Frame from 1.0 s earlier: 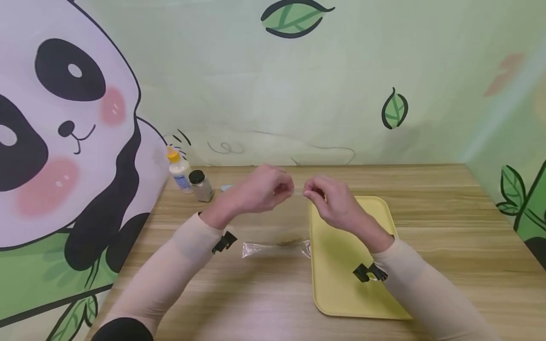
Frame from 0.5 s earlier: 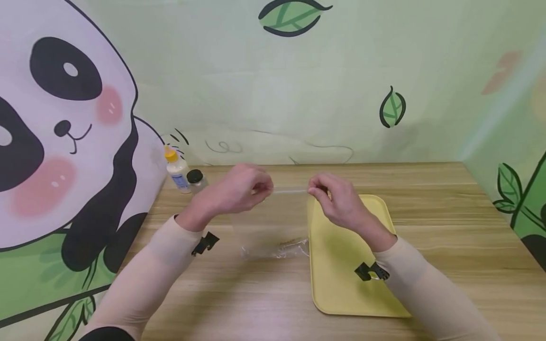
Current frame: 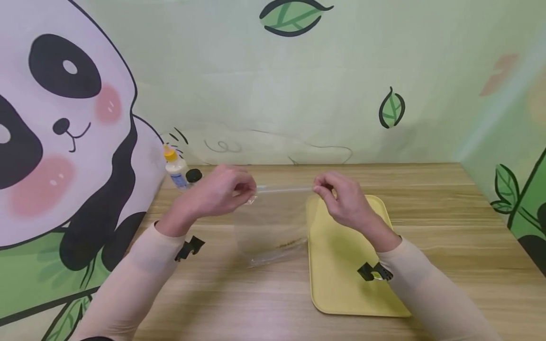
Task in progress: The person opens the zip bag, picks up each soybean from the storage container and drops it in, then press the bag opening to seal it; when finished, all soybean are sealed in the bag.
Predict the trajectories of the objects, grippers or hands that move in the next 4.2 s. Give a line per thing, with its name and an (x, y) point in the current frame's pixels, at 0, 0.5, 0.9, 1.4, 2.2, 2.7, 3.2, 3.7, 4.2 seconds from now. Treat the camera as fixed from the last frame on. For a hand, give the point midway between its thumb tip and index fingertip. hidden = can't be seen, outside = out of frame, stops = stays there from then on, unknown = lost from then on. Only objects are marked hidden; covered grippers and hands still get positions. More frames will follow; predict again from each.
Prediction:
clear zip bag with soybeans: (271, 224) (271, 225) (267, 231) (264, 244) (264, 284) (266, 273) (270, 265) (271, 260) (272, 259)
left hand: (251, 192) (239, 194) (224, 197) (214, 212) (210, 239) (223, 223) (232, 211) (237, 208) (240, 205)
right hand: (309, 188) (308, 189) (306, 195) (308, 210) (307, 241) (298, 222) (296, 214) (295, 209) (295, 208)

